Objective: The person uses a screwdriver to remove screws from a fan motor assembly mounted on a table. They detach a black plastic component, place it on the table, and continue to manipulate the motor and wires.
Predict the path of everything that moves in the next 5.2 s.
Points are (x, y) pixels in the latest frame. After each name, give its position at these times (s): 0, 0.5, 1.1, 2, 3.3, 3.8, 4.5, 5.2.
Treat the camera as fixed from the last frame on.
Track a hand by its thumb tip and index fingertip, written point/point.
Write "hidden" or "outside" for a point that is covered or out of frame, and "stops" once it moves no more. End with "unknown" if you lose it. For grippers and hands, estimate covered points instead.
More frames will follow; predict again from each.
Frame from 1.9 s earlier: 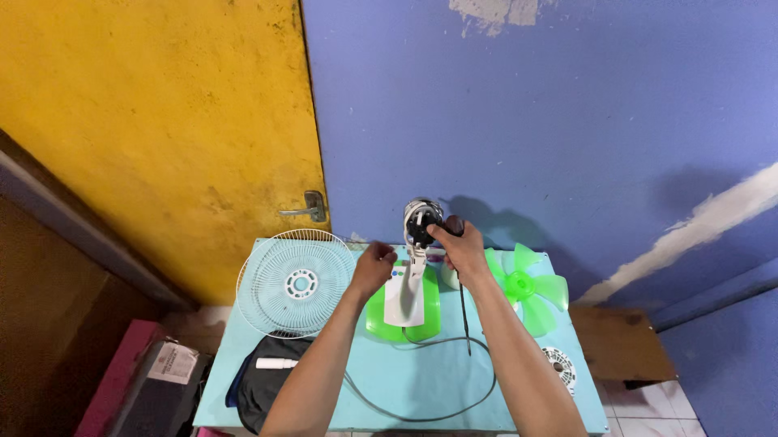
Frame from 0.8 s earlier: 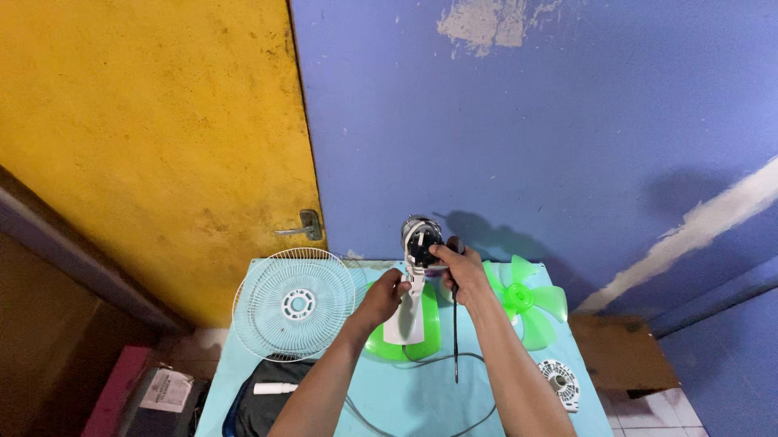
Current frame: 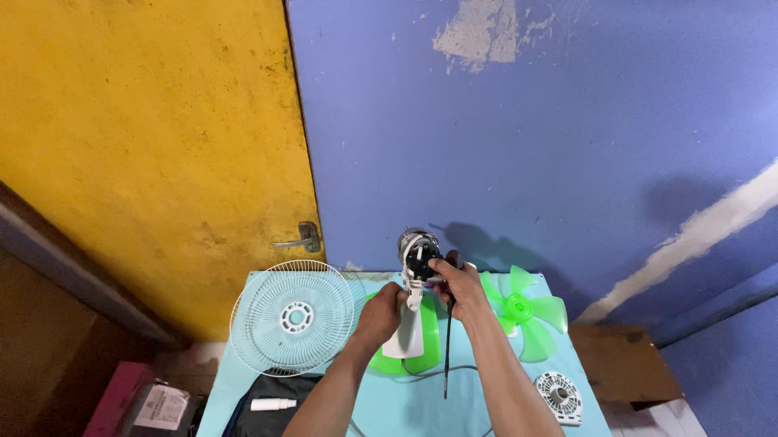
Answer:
left hand: (402, 294)/(399, 296) (396, 276)/(406, 297) (403, 287)/(410, 298) (417, 293)/(420, 279) (396, 298)/(399, 290) (401, 283)/(400, 303) (407, 293)/(401, 284) (404, 294)/(401, 283)
right hand: (432, 261)/(441, 267) (432, 275)/(443, 276) (433, 280)/(439, 276) (432, 281)/(439, 278) (432, 276)/(443, 277) (430, 275)/(444, 276) (432, 272)/(444, 273) (475, 274)/(463, 274)

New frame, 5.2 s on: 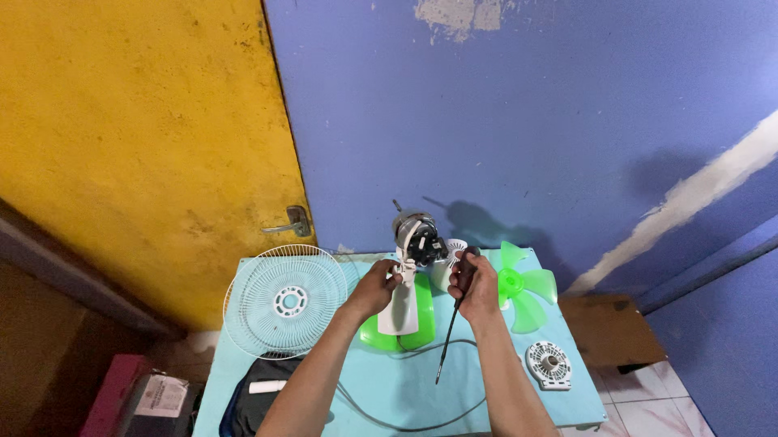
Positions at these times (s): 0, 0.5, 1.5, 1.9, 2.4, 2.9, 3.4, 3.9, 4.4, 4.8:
long screwdriver with dark red handle: (456, 308) (459, 310) (508, 210) (497, 193) (487, 182) (463, 185) stops
left hand: (401, 276)/(398, 265) (426, 273)/(394, 230) (429, 262)/(421, 235) (428, 261)/(415, 242) (430, 258)/(417, 241) (430, 256)/(423, 245) (432, 253)/(427, 247) (431, 253)/(430, 250) stops
right hand: (471, 254)/(459, 255) (456, 268)/(449, 255) (520, 206)/(521, 200) (506, 189)/(512, 181) (491, 179)/(498, 170) (464, 185)/(463, 164) (456, 169)/(497, 137) (456, 167)/(488, 134) (456, 168)/(484, 128) (459, 178)/(479, 137)

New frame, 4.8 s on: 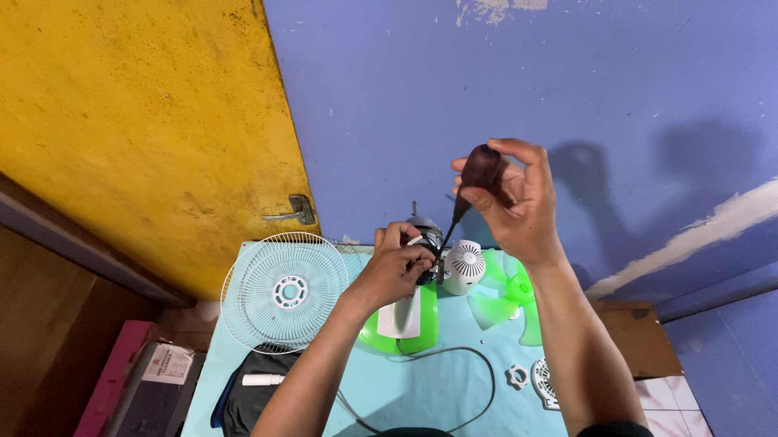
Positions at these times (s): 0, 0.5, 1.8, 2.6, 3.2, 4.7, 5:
long screwdriver with dark red handle: (462, 204) (461, 207) (476, 204) (479, 206) (473, 199) stops
right hand: (466, 194)/(494, 145) (470, 197)/(486, 155) (473, 175)/(502, 144) (483, 183)/(513, 149) (494, 181)/(508, 151) (494, 184)/(515, 151) (487, 182)/(523, 142)

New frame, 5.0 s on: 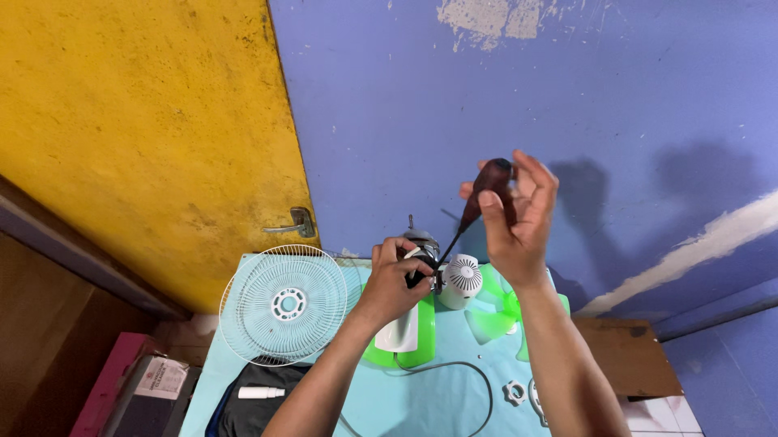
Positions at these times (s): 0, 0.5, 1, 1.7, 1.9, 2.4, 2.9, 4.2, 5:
long screwdriver with dark red handle: (469, 216) (463, 206) (447, 202) (460, 205) (484, 203) (471, 242) (448, 255) (503, 318) (530, 368)
left hand: (430, 284)/(428, 275) (431, 284)/(427, 273) (431, 282)/(425, 275) (430, 284)/(421, 278) (431, 284)/(421, 281) (429, 277)/(425, 273) (429, 273)/(425, 269) (428, 346)/(410, 339) (505, 403)/(501, 382)
right hand: (485, 196)/(519, 157) (468, 197)/(491, 172) (436, 237)/(441, 230) (446, 240)/(441, 230) (462, 233)/(457, 223) (444, 274)/(443, 271) (434, 280)/(434, 272) (478, 338)/(478, 335) (524, 385)/(524, 387)

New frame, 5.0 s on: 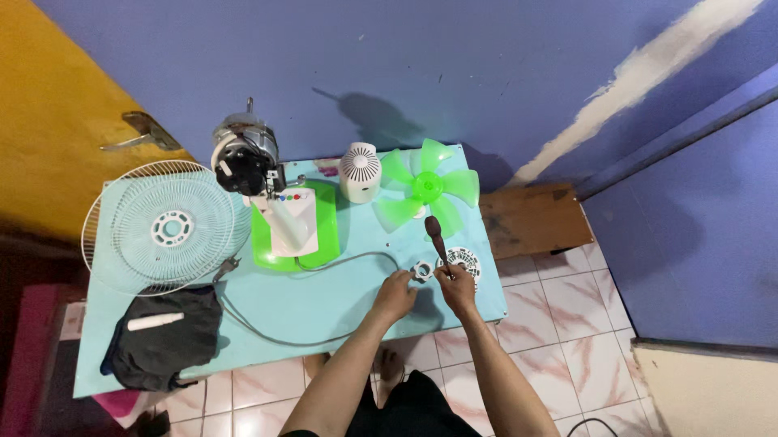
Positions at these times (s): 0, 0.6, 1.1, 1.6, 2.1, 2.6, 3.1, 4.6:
long screwdriver with dark red handle: (441, 252) (408, 257) (420, 257) (420, 258) (434, 246) (414, 215) (367, 197) (298, 243)
metal and black fan motor assembly: (247, 155) (247, 155) (247, 155) (247, 155) (247, 155) (247, 155) (247, 155) (261, 162)
left hand: (417, 288)/(414, 271) (403, 276)/(405, 270) (397, 284)/(397, 275) (395, 288)/(393, 271) (380, 288)/(374, 274) (401, 284)/(407, 283) (305, 256)/(305, 252) (262, 186)/(246, 162)
right hand: (435, 269)/(437, 270) (410, 272)/(408, 274) (414, 277)/(415, 278) (416, 273)/(413, 276) (432, 266)/(422, 266) (408, 236)/(400, 234) (375, 201)/(372, 184) (317, 270)/(329, 261)

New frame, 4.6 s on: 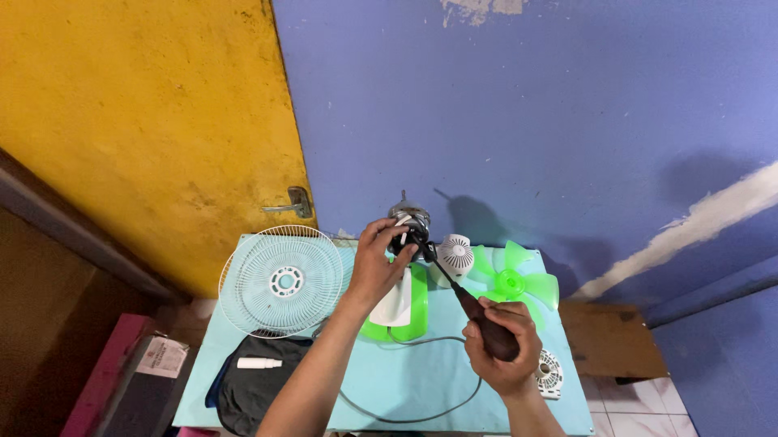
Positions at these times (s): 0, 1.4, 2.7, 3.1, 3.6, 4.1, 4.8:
long screwdriver with dark red handle: (462, 295) (443, 298) (426, 306) (430, 311) stops
right hand: (471, 320)/(493, 312) (454, 358)/(469, 349) (431, 363)/(446, 351) (436, 362)/(454, 351) (443, 362)/(453, 347) (442, 359)/(450, 343) (446, 370)/(445, 347)

